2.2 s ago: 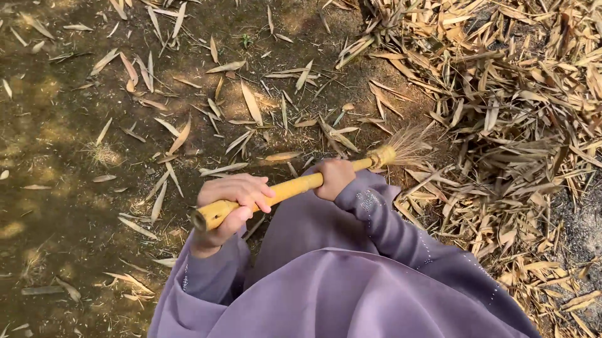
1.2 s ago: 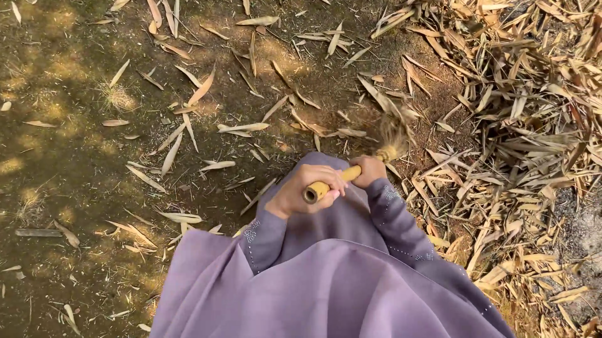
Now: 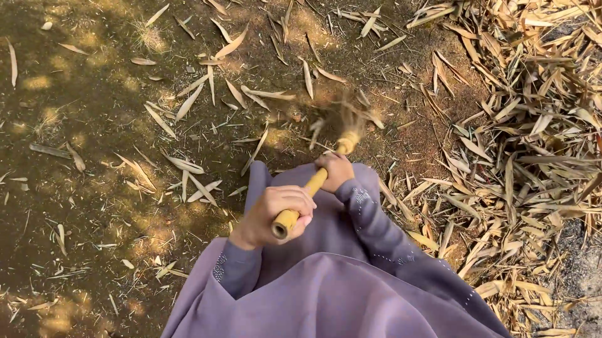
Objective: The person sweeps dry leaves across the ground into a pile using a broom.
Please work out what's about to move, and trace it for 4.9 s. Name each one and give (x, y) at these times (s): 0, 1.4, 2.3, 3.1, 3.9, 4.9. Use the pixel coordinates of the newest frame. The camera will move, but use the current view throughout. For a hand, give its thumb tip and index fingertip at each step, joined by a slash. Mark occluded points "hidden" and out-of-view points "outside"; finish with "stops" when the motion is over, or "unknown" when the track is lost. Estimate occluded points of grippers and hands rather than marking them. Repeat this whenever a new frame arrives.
bamboo-handled broom: (320, 177) (109, 276) (100, 238) (90, 220) outside outside
left hand: (307, 220)/(302, 216) outside (25, 301)/(19, 303) (48, 275)/(36, 276) outside outside
right hand: (313, 177)/(316, 168) (151, 264)/(142, 253) (140, 226)/(141, 218) (123, 212)/(125, 202) (63, 201)/(68, 189) (65, 108)/(63, 98)

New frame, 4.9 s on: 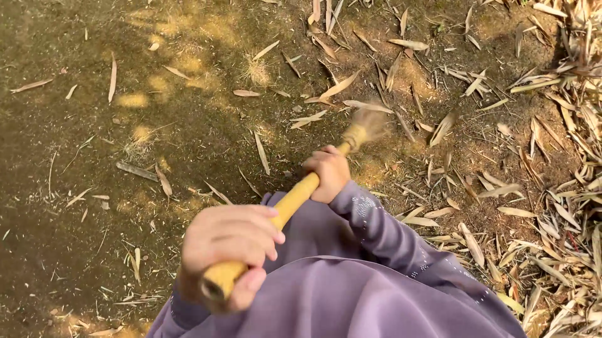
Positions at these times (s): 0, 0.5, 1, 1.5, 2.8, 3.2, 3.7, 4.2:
bamboo-handled broom: (310, 182) (308, 118) (334, 83) (313, 17) (495, 48) (552, 63) outside outside
left hand: (257, 263)/(251, 257) (288, 138)/(287, 129) (264, 39)/(267, 39) (315, 56)/(309, 41) (516, 77)/(523, 67) (590, 37)/(600, 30) outside outside
right hand: (305, 187)/(306, 177) (302, 132)/(305, 126) (333, 115)/(340, 110) (293, 49)/(301, 44) (450, 65)/(459, 63) (498, 88)/(508, 87) outside (568, 61)/(581, 55)

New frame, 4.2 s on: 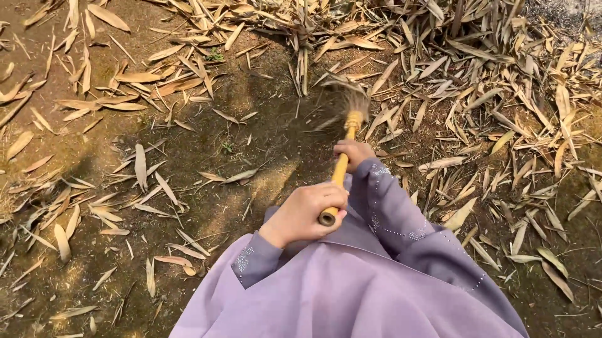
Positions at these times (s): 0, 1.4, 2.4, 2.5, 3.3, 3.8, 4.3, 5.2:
bamboo-handled broom: (343, 161) (483, 80) outside (492, 18) (517, 115) outside (546, 163) outside
left hand: (343, 217)/(337, 211) (516, 18)/(496, 10) outside outside (581, 98)/(567, 89) outside outside outside
right hand: (337, 161)/(335, 151) (440, 92)/(442, 103) (446, 16)/(453, 14) (449, 51)/(456, 52) (467, 115)/(479, 118) (553, 84)/(566, 92) (497, 165)/(500, 173) (592, 28)/outside

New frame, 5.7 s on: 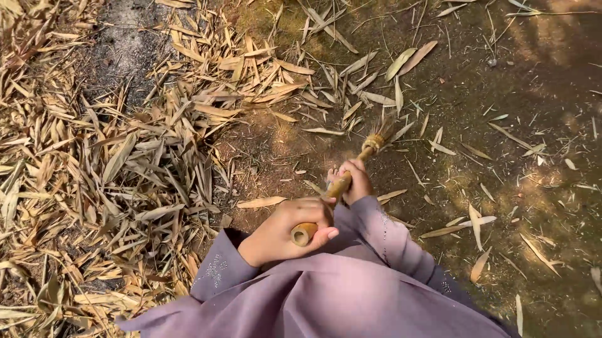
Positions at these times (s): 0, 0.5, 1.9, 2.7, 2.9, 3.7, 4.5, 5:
bamboo-handled broom: (342, 182) (363, 140) (329, 96) (233, 43) (281, 19) (382, 19) (275, 4) (269, 66)
left hand: (336, 232)/(322, 232) (380, 153)/(369, 158) (339, 96)/(326, 102) (275, 17)/(255, 23) outside outside/(389, 2) outside (292, 8)/(286, 24)
right hand: (343, 166)/(347, 167) (343, 145)/(353, 143) (324, 104)/(327, 103) (227, 78)/(228, 75) (279, 68)/(277, 60) (362, 50)/(370, 45) (258, 37)/(258, 40) (269, 104)/(269, 97)

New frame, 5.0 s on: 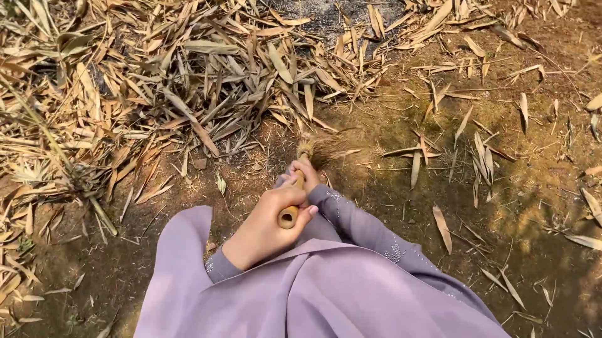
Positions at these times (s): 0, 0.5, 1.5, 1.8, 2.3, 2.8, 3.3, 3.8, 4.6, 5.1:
bamboo-handled broom: (298, 178) (243, 173) (275, 174) (351, 188) (407, 216) (403, 136) (416, 97) (370, 59) (365, 1) (361, 37)
left hand: (315, 211)/(300, 211) (257, 248)/(239, 248) (282, 253)/(260, 248) (351, 257)/(332, 244) (423, 258)/(409, 248) (461, 193)/(451, 187) (447, 111)/(434, 104) (423, 40)/(412, 44) outside outside
right hand: (287, 177)/(292, 175) (242, 175)/(244, 164) (265, 167)/(274, 162) (339, 177)/(347, 175) (386, 207)/(394, 208) (368, 134)/(375, 130) (390, 113)/(394, 108) (342, 87)/(349, 79) (340, 43)/(341, 33) (340, 59)/(340, 66)

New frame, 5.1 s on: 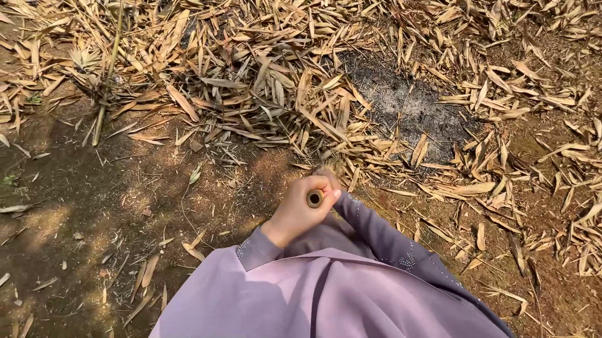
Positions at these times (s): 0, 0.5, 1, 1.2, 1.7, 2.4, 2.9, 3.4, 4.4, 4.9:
bamboo-handled broom: (319, 185) (313, 173) (303, 186) (314, 192) (364, 230) (314, 298) (353, 335) outside outside outside
left hand: (339, 194)/(326, 199) (336, 214)/(315, 214) (339, 230)/(323, 227) (349, 252)/(328, 251) (375, 257)/(358, 260) outside outside outside outside outside
right hand: (315, 178)/(313, 181) (301, 169)/(307, 166) (299, 167)/(298, 171) (294, 187)/(305, 183) (351, 226)/(359, 219) (298, 269)/(308, 265) (368, 319)/(347, 303) outside outside outside

